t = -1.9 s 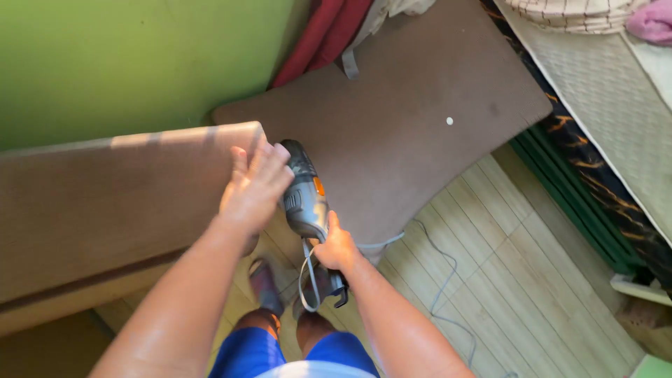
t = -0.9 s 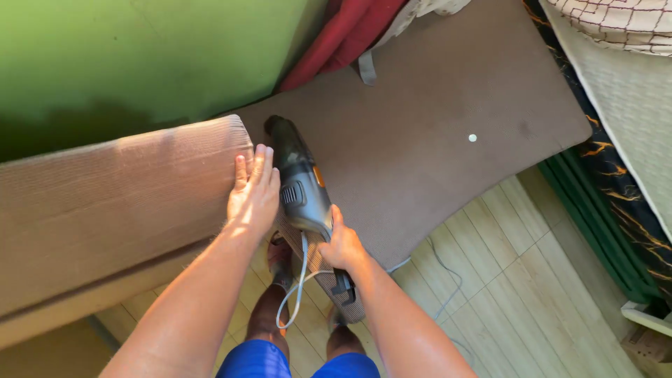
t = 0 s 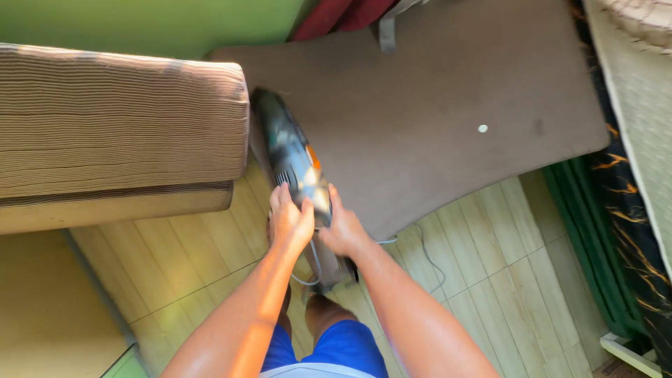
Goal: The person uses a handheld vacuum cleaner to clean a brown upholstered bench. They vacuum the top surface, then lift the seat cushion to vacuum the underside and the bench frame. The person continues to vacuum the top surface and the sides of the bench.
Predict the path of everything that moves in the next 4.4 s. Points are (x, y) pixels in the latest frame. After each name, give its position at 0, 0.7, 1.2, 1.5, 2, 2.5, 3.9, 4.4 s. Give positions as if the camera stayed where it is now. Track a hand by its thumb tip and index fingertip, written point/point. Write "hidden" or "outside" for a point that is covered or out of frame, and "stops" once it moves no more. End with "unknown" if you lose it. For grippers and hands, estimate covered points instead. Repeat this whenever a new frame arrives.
black handheld vacuum cleaner with orange button: (297, 171) (279, 174) (298, 245) (289, 257) (289, 273) (299, 233) (264, 269) (298, 255)
left hand: (307, 200)/(283, 183) (303, 220)/(319, 223) (309, 298)/(322, 308) (295, 305)/(291, 298) (294, 340)/(283, 298) (301, 299)/(278, 271) (225, 323)/(218, 322) (278, 308)/(265, 307)
right hand: (326, 231)/(337, 186) (298, 229)/(318, 189) (298, 300)/(331, 260) (281, 304)/(317, 265) (280, 305)/(315, 274) (286, 271)/(321, 246) (229, 321)/(220, 292) (275, 311)/(265, 294)

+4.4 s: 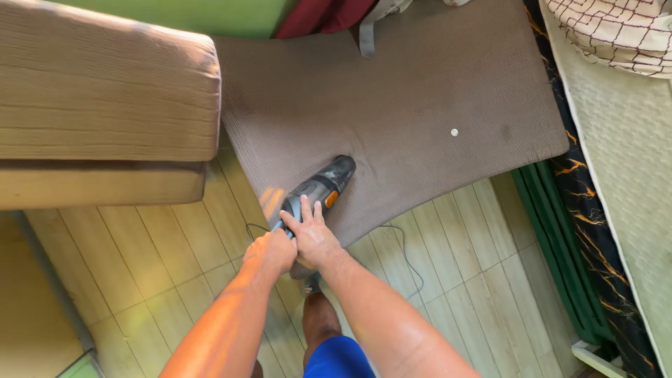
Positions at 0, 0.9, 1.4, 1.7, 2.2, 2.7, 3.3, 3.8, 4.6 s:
black handheld vacuum cleaner with orange button: (313, 195) (324, 195) (316, 199) (319, 200) (300, 191) (312, 205) (355, 187) (316, 218) (319, 219)
left hand: (296, 240)/(282, 244) (293, 237)/(281, 238) (295, 239)/(278, 245) (294, 237)/(276, 241) (253, 234)/(254, 226) (266, 243)/(258, 233) (330, 222)/(309, 221) (277, 261)/(262, 255) (287, 260)/(269, 261)
right hand: (292, 246)/(282, 233) (292, 236)/(285, 218) (290, 245)/(282, 216) (285, 245)/(283, 215) (257, 235)/(255, 202) (266, 244)/(270, 207) (329, 227)/(323, 197) (272, 266)/(273, 231) (284, 263)/(296, 224)

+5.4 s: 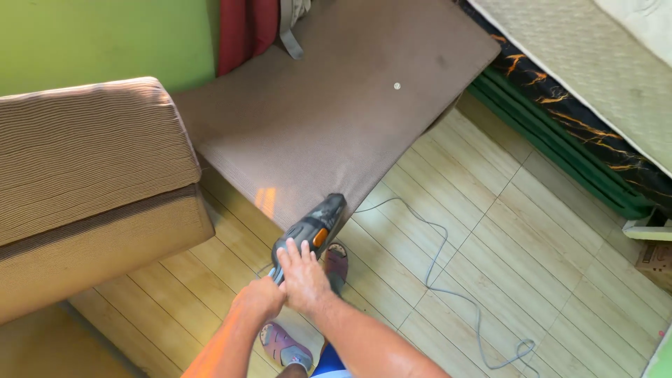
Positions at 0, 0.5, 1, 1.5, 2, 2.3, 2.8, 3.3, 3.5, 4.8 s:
black handheld vacuum cleaner with orange button: (306, 234) (261, 282) (321, 237) (340, 213) (294, 254) (334, 260) (357, 198) (344, 144) (367, 152) (391, 149)
left hand: (289, 282)/(272, 291) (230, 343)/(214, 350) (309, 288)/(292, 299) (335, 251)/(315, 264) (284, 306)/(274, 319) (348, 317)/(344, 319) (407, 233)/(397, 246) (375, 166)/(366, 153) (398, 183)/(388, 158) (420, 181)/(415, 168)
right hand: (284, 289)/(282, 248) (225, 361)/(229, 302) (309, 293)/(302, 256) (327, 262)/(334, 222) (289, 288)/(301, 282) (349, 300)/(359, 282) (390, 242)/(390, 216) (368, 176)/(367, 152) (401, 188)/(398, 165) (422, 187)/(423, 163)

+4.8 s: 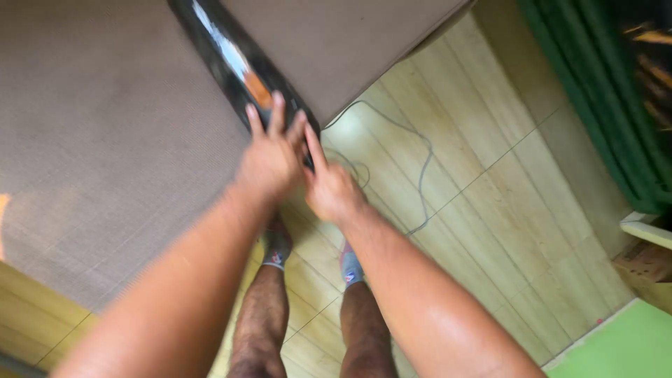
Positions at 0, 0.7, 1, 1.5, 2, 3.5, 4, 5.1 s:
black handheld vacuum cleaner with orange button: (252, 89) (216, 22) outside (284, 100) outside (315, 59) outside (349, 17)
left hand: (302, 161)/(303, 130) (275, 93)/(267, 46) outside (337, 163)/(331, 125) (312, 48)/(294, 16) (367, 114)/(354, 88) outside (397, 89)/(395, 65)
right hand: (304, 172)/(317, 125) (275, 121)/(287, 63) (218, 15)/outside (339, 176)/(345, 144) (299, 80)/(313, 31) (363, 130)/(369, 92) outside (393, 107)/(404, 71)

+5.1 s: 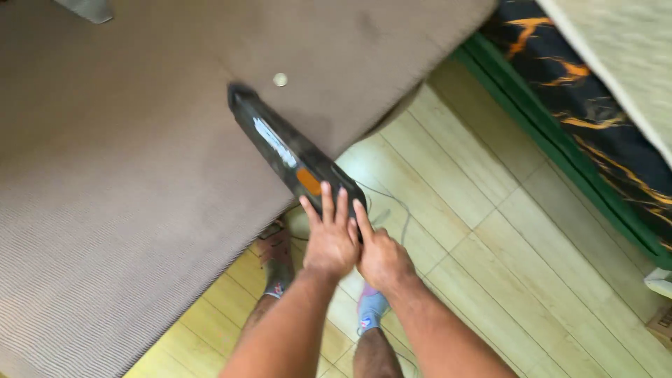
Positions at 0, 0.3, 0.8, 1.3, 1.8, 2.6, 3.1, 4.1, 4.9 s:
black handheld vacuum cleaner with orange button: (302, 168) (354, 183) (358, 123) (352, 72) (415, 145) outside (382, 17) outside (450, 37)
left hand: (355, 224)/(353, 199) (409, 231)/(394, 202) (395, 180)/(389, 150) (382, 128)/(374, 94) (451, 206)/(443, 168) (353, 35)/(349, 2) (422, 91)/(423, 45) (403, 19)/outside (501, 92)/(488, 57)
right hand: (355, 239)/(362, 202) (407, 248)/(416, 211) (395, 201)/(415, 165) (382, 152)/(406, 150) (457, 230)/(479, 229) (357, 54)/(383, 66) (426, 117)/(453, 116) (409, 36)/(436, 57) (483, 121)/(494, 137)

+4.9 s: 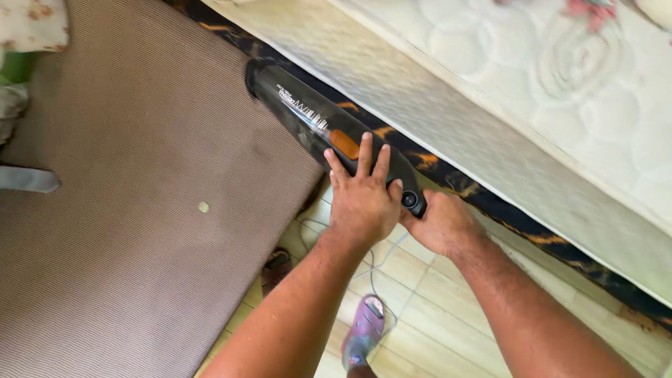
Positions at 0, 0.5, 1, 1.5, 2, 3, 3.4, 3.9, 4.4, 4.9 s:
black handheld vacuum cleaner with orange button: (341, 136) (172, 8) outside (225, 121) (127, 38) (240, 176) (233, 172) (81, 57) (165, 146) (223, 208)
left hand: (399, 184)/(384, 145) (235, 53)/(211, 13) (139, 16)/outside (270, 168)/(250, 135) (192, 82)/(160, 46) (285, 215)/(265, 183) (273, 208)/(255, 179) (145, 84)/(118, 53) (215, 173)/(196, 149) (267, 237)/(248, 212)
right hand: (394, 210)/(415, 214) (221, 79)/(261, 83) (136, 66)/(181, 69) (279, 188)/(303, 185) (194, 115)/(232, 110) (294, 241)/(323, 228) (291, 232)/(313, 224) (153, 117)/(196, 111) (225, 205)/(257, 188) (279, 264)/(306, 249)

